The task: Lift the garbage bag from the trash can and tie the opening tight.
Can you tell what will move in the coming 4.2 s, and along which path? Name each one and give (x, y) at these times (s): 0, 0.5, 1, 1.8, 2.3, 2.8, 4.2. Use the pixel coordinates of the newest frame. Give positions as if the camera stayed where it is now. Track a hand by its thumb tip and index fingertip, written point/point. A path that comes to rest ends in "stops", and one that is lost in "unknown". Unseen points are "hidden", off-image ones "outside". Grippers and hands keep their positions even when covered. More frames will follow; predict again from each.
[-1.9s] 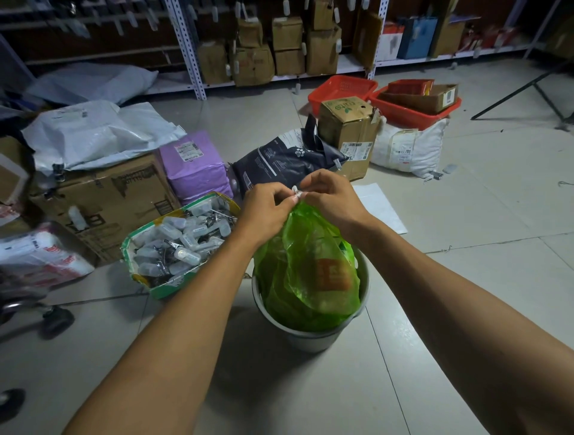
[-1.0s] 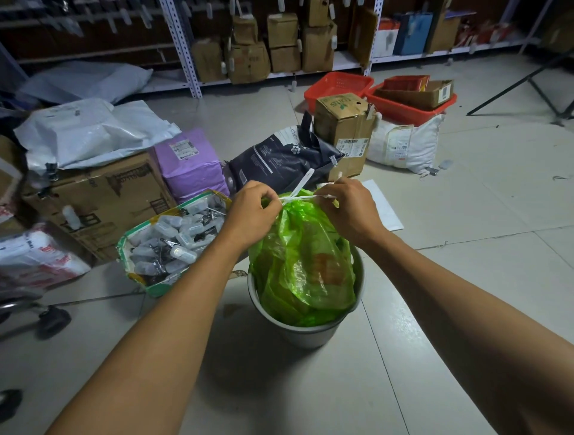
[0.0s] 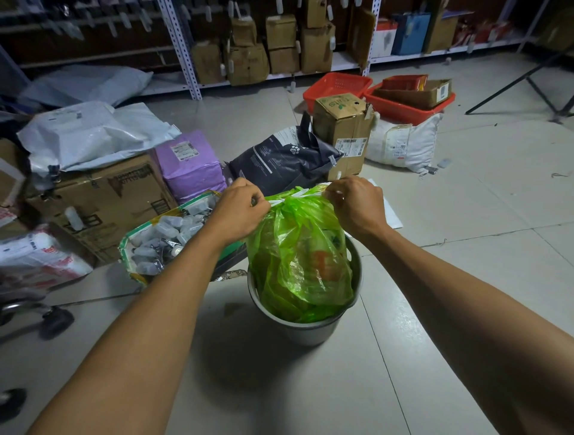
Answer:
filled green garbage bag with white drawstring: (300, 254) (300, 254) (300, 256) (300, 261) (298, 258) (302, 254) (303, 237)
left hand: (265, 200)/(264, 207) (261, 200)/(262, 207) (264, 197)/(264, 201) (268, 200)/(267, 198) (263, 253)/(259, 222) (275, 285)/(273, 237) (250, 255)/(268, 231)
right hand: (329, 190)/(327, 192) (327, 194)/(324, 193) (317, 193)/(315, 192) (292, 210)/(293, 201) (299, 191)/(301, 192) (309, 187)/(309, 181) (313, 151)/(309, 149)

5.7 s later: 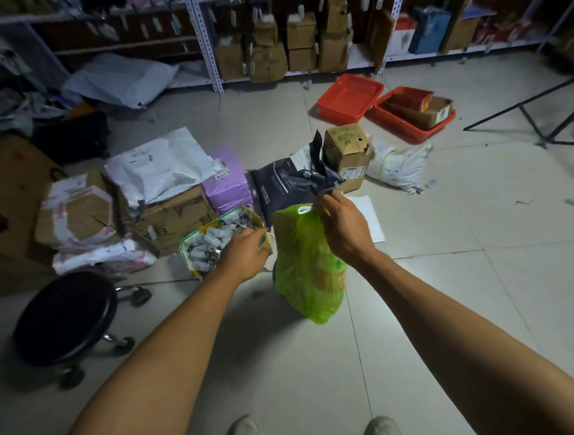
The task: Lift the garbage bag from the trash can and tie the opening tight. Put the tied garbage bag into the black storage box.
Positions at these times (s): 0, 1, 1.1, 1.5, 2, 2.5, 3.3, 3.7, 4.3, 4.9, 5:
left hand: (267, 248)/(264, 229) outside outside unknown

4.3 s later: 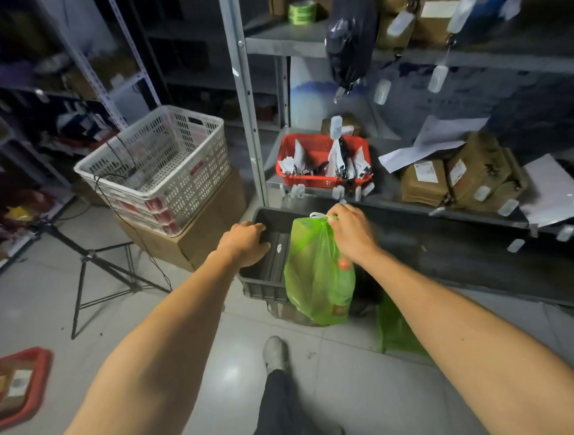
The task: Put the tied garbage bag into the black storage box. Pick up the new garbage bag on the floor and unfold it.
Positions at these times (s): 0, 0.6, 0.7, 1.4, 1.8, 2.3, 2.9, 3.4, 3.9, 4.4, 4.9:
filled green garbage bag with white drawstring: (318, 269) (297, 240) (295, 240) (290, 243) (284, 257) (282, 258) (282, 253) (288, 251) stops
left hand: (268, 243)/(263, 226) (256, 194)/(256, 187) (255, 194)/(255, 189) (269, 201)/(266, 196) (268, 210)/(265, 205) (264, 215)/(261, 211) (262, 209)/(261, 204) (292, 193)/(293, 185) (364, 217)/(359, 202) (456, 284)/(447, 261) (495, 305)/(485, 281)
right hand: (331, 217)/(329, 219) (303, 188)/(301, 189) (302, 189)/(300, 189) (294, 199)/(293, 200) (290, 208)/(289, 209) (281, 223)/(281, 222) (285, 218)/(289, 210) (321, 199)/(329, 186) (408, 230)/(424, 208) (518, 320)/(544, 293) (564, 341)/outside

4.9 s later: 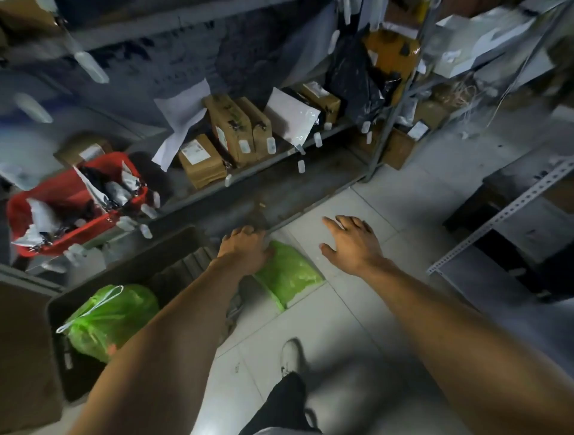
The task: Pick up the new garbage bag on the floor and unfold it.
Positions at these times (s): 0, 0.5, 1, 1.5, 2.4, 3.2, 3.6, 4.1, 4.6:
empty green garbage bag: (287, 272) (287, 272) (287, 272) (287, 272) (287, 272) (285, 267) (291, 265) (321, 256) (354, 263)
left hand: (275, 249)/(264, 231) (301, 228)/(288, 215) (323, 226)/(306, 215) (303, 259)/(291, 254) (282, 293)/(273, 288) (282, 289)/(283, 292) (288, 273)/(287, 278) (310, 246)/(305, 249) (324, 279)/(317, 280)
right hand: (322, 242)/(326, 213) (338, 218)/(338, 196) (347, 216)/(340, 201) (319, 248)/(314, 236) (299, 285)/(295, 277) (300, 286)/(297, 278) (311, 274)/(306, 265) (334, 239)/(322, 227) (331, 239)/(306, 225)

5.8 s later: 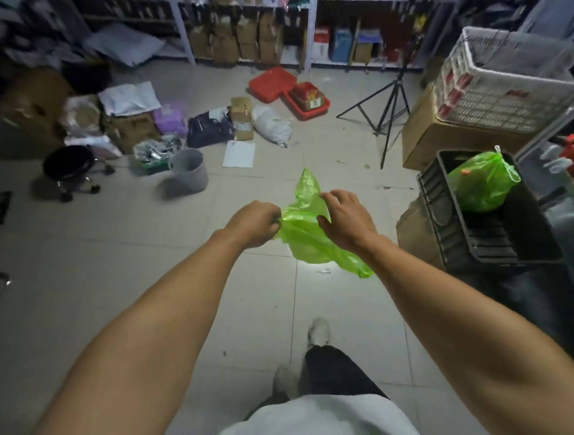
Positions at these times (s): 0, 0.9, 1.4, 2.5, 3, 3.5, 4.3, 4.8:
empty green garbage bag: (314, 229) (218, 181) (162, 145) (142, 75) (129, 65) (118, 64) (129, 80) (133, 77)
left hand: (275, 223)/(272, 228) (198, 164)/(197, 167) (151, 133)/(148, 137) (127, 79)/(126, 83) (123, 71)/(124, 73) (117, 68)/(120, 71) (123, 84)/(132, 83) (129, 81)/(132, 79)
right hand: (319, 217)/(323, 194) (235, 149)/(232, 136) (188, 120)/(187, 109) (164, 74)/(167, 71) (154, 71)/(159, 67) (139, 76)/(149, 72) (142, 97)/(152, 92) (124, 87)/(136, 87)

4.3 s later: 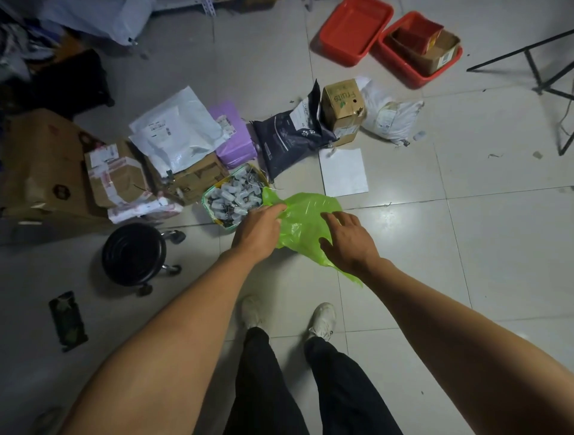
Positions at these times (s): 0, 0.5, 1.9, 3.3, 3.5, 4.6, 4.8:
empty green garbage bag: (305, 226) (316, 220) (269, 245) (264, 265) (263, 252) (272, 190) (274, 205)
left hand: (275, 219)/(283, 205) (289, 214)/(294, 208) (206, 218)/(214, 214) (204, 216)/(209, 228) (199, 205)/(207, 215) (197, 212)/(200, 219) (206, 200)/(210, 210)
right hand: (321, 239)/(325, 212) (290, 236)/(299, 216) (346, 231)/(345, 225) (334, 232)/(329, 231) (343, 221)/(335, 215) (339, 223)/(333, 219) (341, 213)/(336, 210)

